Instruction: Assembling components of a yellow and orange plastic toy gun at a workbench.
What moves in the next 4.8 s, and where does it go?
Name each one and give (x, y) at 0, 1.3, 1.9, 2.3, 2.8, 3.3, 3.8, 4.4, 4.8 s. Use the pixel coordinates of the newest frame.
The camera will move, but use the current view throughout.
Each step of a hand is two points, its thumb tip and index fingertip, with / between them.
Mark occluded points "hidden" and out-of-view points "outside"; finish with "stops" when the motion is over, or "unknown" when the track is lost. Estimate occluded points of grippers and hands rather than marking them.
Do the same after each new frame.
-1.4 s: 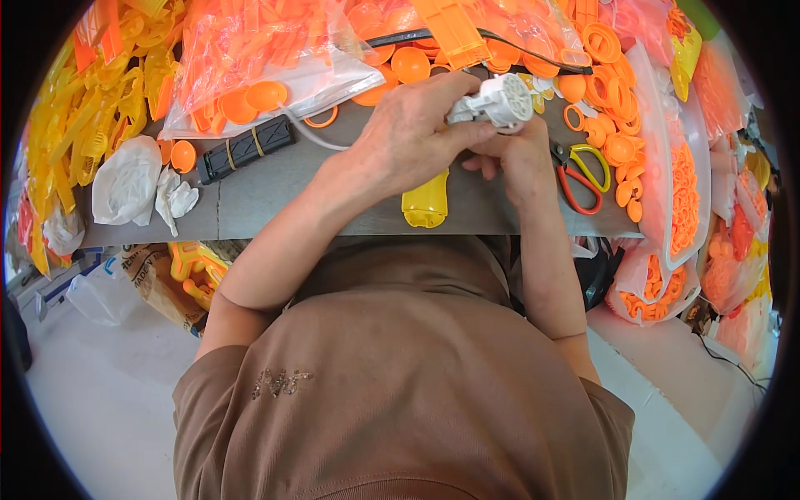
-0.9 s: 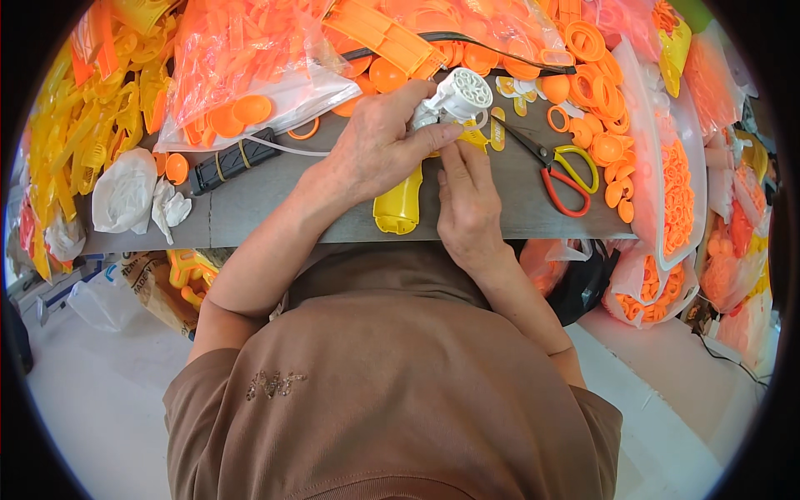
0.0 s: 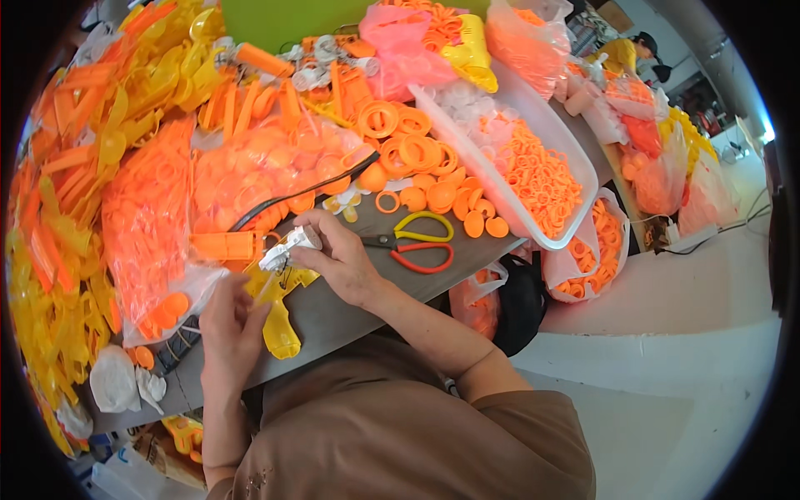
white bubble mechanism with clear tube: (290, 247) (289, 251) (301, 248) (288, 251) (287, 254) stops
orange rectangular battery compartment: (222, 246) hidden (225, 297) (236, 329) (240, 323) (239, 322) (237, 311) (255, 321) (257, 321)
left hand: (269, 310)/(252, 285) (211, 282)/(220, 246) (219, 311)/(212, 305) (257, 334)/(237, 301) (254, 326)/(243, 300) (249, 324)/(237, 303) (242, 313)/(235, 297) (249, 294)/(232, 275) (246, 293)/(234, 278)
right hand: (295, 257)/(296, 225) (301, 245)/(297, 225) (322, 232)/(308, 221) (304, 246)/(301, 227) (300, 250)/(299, 229) (299, 253)/(297, 232) stops

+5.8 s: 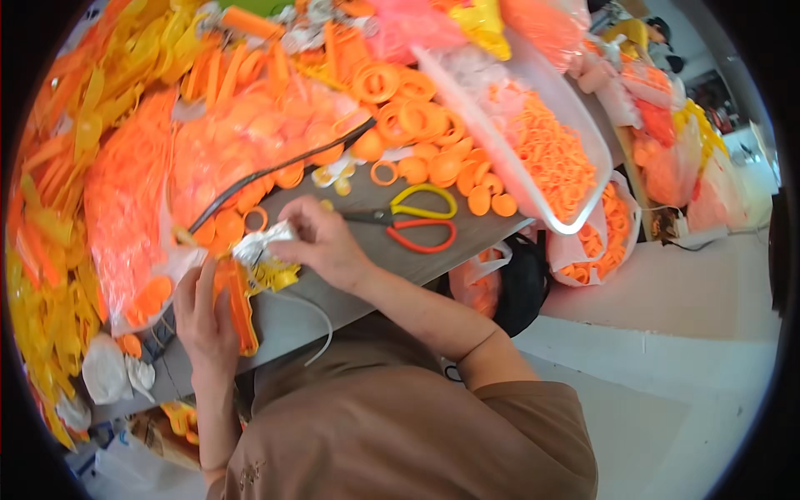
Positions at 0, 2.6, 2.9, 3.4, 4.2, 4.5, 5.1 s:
white bubble mechanism with clear tube: (262, 242) (252, 259) (260, 274) (258, 277) (217, 245) (215, 246) (220, 236)
yellow toy gun half shell: (269, 275) (269, 275) (269, 275) (281, 297) (235, 274) stops
orange rectangular battery compartment: (238, 306) (238, 347) (239, 362) (238, 340) (216, 332) stops
left hand: (217, 292)/(208, 266) (240, 283)/(239, 279) (238, 291)/(243, 259) (235, 288)/(229, 258) (227, 268)/(211, 225) stops
right hand: (272, 253)/(279, 226) (252, 273)/(247, 234) (247, 294)/(238, 255) (300, 312)/(269, 251) (256, 303)/(216, 220) (252, 300)/(210, 220) (241, 290)/(216, 210)

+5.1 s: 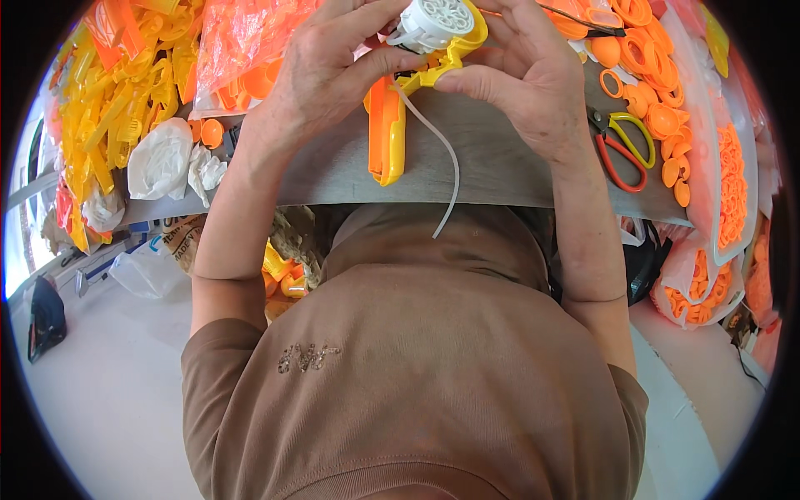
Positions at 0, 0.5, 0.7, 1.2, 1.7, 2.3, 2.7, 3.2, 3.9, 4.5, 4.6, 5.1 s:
white bubble mechanism with clear tube: (432, 24) (402, 35) (424, 41) (481, 54) (492, 58) stops
yellow toy gun half shell: (431, 71) (418, 83) (432, 87) (459, 87) (441, 81) stops
orange rectangular battery compartment: (380, 125) (390, 142) (398, 135) (411, 126) (425, 107) stops
scissors with red and yellow handles: (608, 137) (608, 137) (608, 137) (608, 137) (608, 137) (608, 137) (619, 148) (534, 255) (524, 243) (596, 158) (595, 147) (596, 145)
short clear tube offcut: hidden hidden hidden hidden hidden hidden hidden hidden (486, 234) (150, 177) hidden hidden
left hand: (415, 64)/outside (394, 78)/(406, 31) (406, 81)/(420, 28) (448, 63)/(472, 26) (430, 114)/(446, 67) (458, 241)/(455, 223) (485, 234)/(477, 235) (490, 236)/(479, 238) (489, 234)/(481, 238) (158, 172)/(153, 169) (152, 171)/(147, 163) (256, 141)/(257, 116)
right hand: (449, 87)/outside (403, 93)/outside (422, 110)/(477, 8) (494, 105)/(515, 44) (490, 240)/(481, 225) (624, 169)/(623, 135) (634, 182)/(640, 147) (527, 292)/(523, 230) (508, 273)/(513, 239) (611, 177)/(602, 142) (615, 167)/(605, 131) (482, 195)/(497, 169)

